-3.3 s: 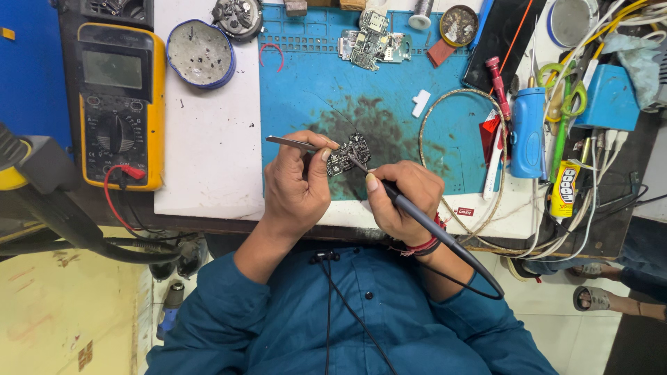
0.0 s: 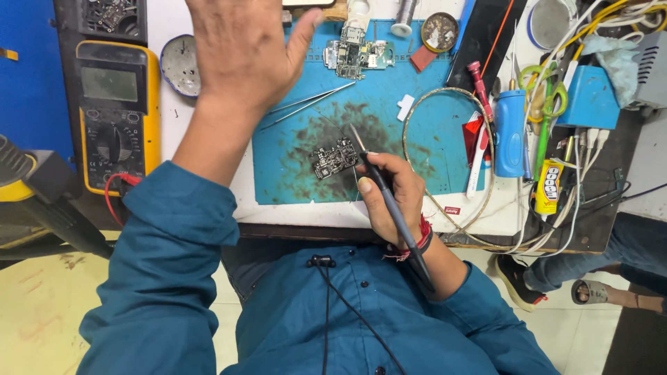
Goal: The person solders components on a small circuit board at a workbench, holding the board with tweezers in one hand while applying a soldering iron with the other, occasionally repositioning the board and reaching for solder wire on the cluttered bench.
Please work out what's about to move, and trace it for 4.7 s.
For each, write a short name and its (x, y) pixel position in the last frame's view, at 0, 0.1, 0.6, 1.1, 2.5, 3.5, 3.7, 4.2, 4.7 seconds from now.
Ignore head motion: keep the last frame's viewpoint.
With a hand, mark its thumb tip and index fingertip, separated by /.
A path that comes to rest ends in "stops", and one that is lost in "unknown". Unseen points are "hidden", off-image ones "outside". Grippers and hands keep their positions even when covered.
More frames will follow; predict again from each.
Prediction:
metal tweezers: (304, 102) (304, 102) (304, 102) (307, 104) (289, 147) stops
grey soldering iron: (388, 198) (385, 197) (385, 195) (388, 195) (405, 204) stops
left hand: (305, 23)/outside (310, 33)/outside (318, 91)/(294, 40) (282, 109)/(276, 103) (320, 152)/(312, 146) stops
right hand: (363, 178)/(373, 155) (360, 178)/(369, 155) (361, 177)/(369, 155) (363, 175)/(371, 152) (361, 176)/(366, 174) stops

